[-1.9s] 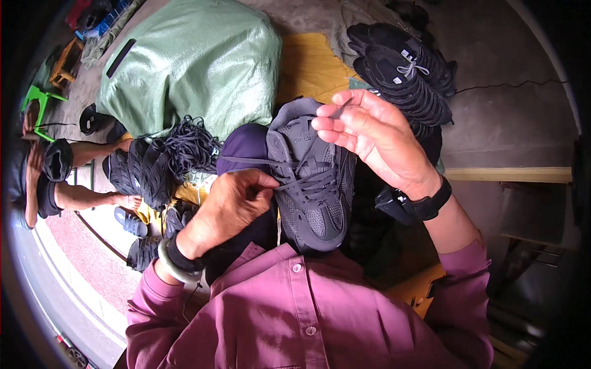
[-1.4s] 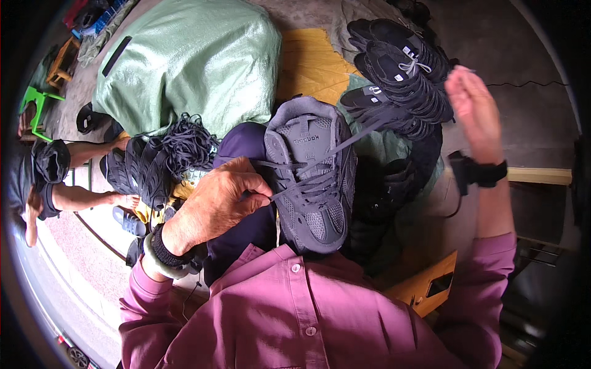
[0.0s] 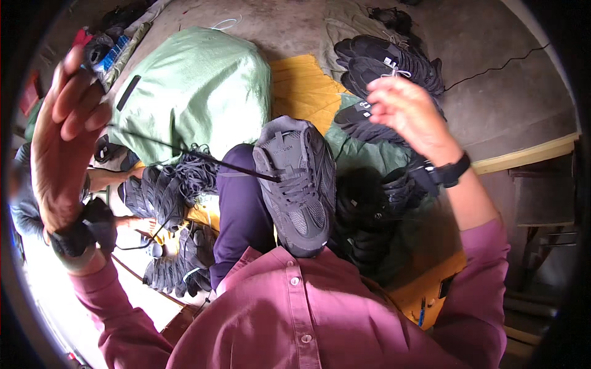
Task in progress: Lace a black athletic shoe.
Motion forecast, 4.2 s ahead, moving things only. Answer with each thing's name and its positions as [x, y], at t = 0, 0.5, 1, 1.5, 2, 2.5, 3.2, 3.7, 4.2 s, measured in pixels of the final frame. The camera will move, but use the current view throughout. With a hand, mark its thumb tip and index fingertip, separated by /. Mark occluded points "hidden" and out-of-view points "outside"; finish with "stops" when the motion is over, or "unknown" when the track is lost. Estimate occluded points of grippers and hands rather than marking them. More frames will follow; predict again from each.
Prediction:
left hand: [58, 83]/[84, 53] [45, 200]/[50, 190] [229, 177]/[234, 181] [277, 176]/[275, 171] [279, 180]/[278, 172] [286, 182]/[285, 178] [287, 182]/[283, 179] [280, 182]/[277, 178] [267, 183]/[270, 174]
right hand: [383, 92]/[373, 87] [284, 146]/[281, 132] [286, 153]/[281, 136] [287, 152]/[281, 140] [291, 152]/[286, 141] [293, 153]/[288, 142] [312, 173]/[312, 166] [339, 153]/[341, 150] [496, 114]/[498, 115]

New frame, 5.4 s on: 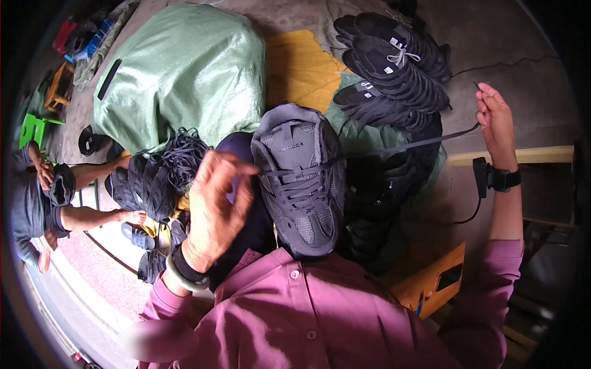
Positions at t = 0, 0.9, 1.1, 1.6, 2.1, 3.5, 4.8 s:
left hand: [242, 181]/[251, 168] [250, 197]/[273, 177] [258, 170]/[274, 160] [300, 164]/[305, 153] [304, 170]/[307, 159] [137, 181]/[138, 179] [179, 177]/[181, 175]
right hand: [483, 93]/[477, 84] [464, 87]/[462, 78] [394, 119]/[390, 111] [336, 171]/[340, 172] [337, 166]/[346, 167] [337, 164]/[339, 165] [326, 173]/[320, 156]

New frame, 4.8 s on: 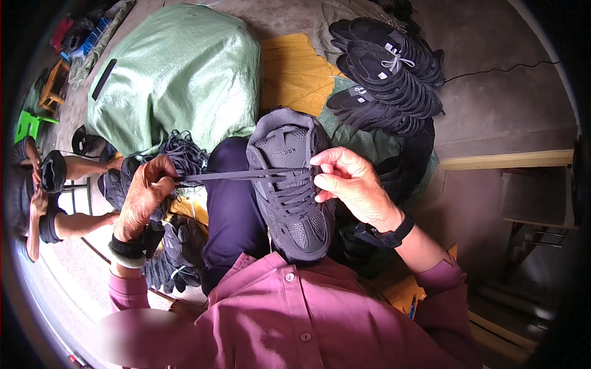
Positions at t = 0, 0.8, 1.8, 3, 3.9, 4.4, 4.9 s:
black athletic shoe: [292, 184] [292, 187] [293, 187] [290, 214] [291, 188] [290, 196] [288, 189]
dark flat shoelace: [289, 183] [291, 183] [295, 184] [292, 211] [291, 185] [288, 193] [286, 190]
left hand: [172, 182]/[174, 179] [251, 178]/[255, 159] [254, 185]/[251, 172] [236, 229]/[229, 226] [204, 221]/[204, 216] [269, 190]/[272, 181] [261, 187]/[258, 182]
right hand: [319, 180]/[313, 162] [315, 170]/[311, 163] [308, 153]/[310, 152] [240, 208]/[209, 196] [323, 160]/[324, 158] [284, 177]/[290, 173] [291, 180]/[298, 175]

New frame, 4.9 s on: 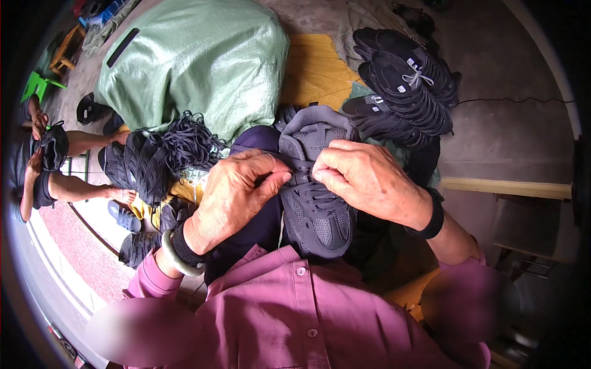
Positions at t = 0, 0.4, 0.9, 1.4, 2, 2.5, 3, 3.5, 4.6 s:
dark flat shoelace: [312, 185] [309, 187] [309, 188] [314, 193] [322, 179] [320, 177] [319, 176] [321, 176] [327, 181]
left hand: [288, 179]/[284, 174] [286, 184]/[286, 178] [294, 183]/[288, 184] [298, 181]/[286, 179] [280, 191]/[276, 178] [280, 189]/[277, 188] [278, 193]/[278, 183] [277, 172]/[274, 152] [312, 156]/[321, 147]
right hand: [320, 176]/[326, 172] [317, 175]/[321, 171] [317, 172]/[322, 171] [314, 170]/[317, 169] [388, 136]/[379, 136] [361, 134]/[353, 127] [482, 104]/[479, 99] [510, 110]/[508, 106] [357, 162]/[364, 162]

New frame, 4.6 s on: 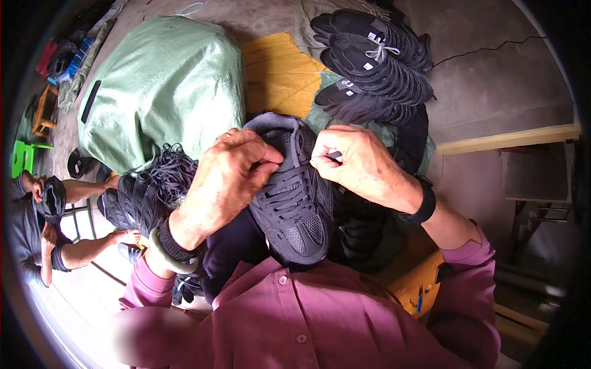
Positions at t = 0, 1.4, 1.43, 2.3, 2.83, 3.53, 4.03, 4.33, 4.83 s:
black athletic shoe: [290, 189] [285, 190] [285, 191] [278, 194] stops
left hand: [268, 168]/[274, 157] [150, 173]/[148, 167] [142, 179]/[139, 174] [189, 161]/[199, 154] [249, 181]/[247, 185] [252, 182]/[243, 187] [255, 179]/[243, 181] [234, 166]/[239, 169] [230, 175]/[235, 159]
right hand: [318, 161]/[326, 159] [304, 151]/[294, 139] [303, 151]/[294, 140] [270, 166]/[273, 163] [272, 169]/[277, 168] [270, 171]/[272, 168] [270, 172]/[272, 169] [308, 122]/[310, 121] [335, 110]/[336, 106]

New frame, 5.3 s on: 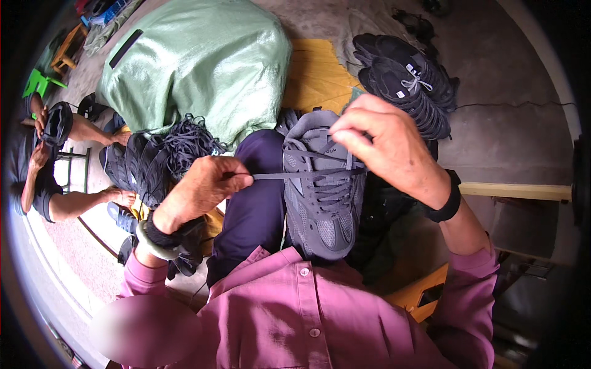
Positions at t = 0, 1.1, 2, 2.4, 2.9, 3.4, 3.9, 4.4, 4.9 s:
dark flat shoelace: [327, 180] [322, 182] [322, 189] [321, 189] [324, 191] [321, 192] [328, 178] [325, 176] [330, 180]
left hand: [249, 182]/[245, 185] [240, 206]/[235, 204] [289, 176]/[287, 174] [292, 174]/[290, 173] [300, 176]/[292, 178] [300, 175]/[291, 171] [289, 177]/[283, 174] [281, 173]/[273, 178] [322, 151]/[326, 144]
right hand: [342, 137]/[342, 135] [349, 152]/[350, 152] [325, 176]/[326, 170] [324, 170]/[324, 166] [321, 170]/[324, 166] [317, 167]/[318, 165] [459, 131]/[453, 126] [428, 126]/[427, 112] [363, 160]/[362, 158]

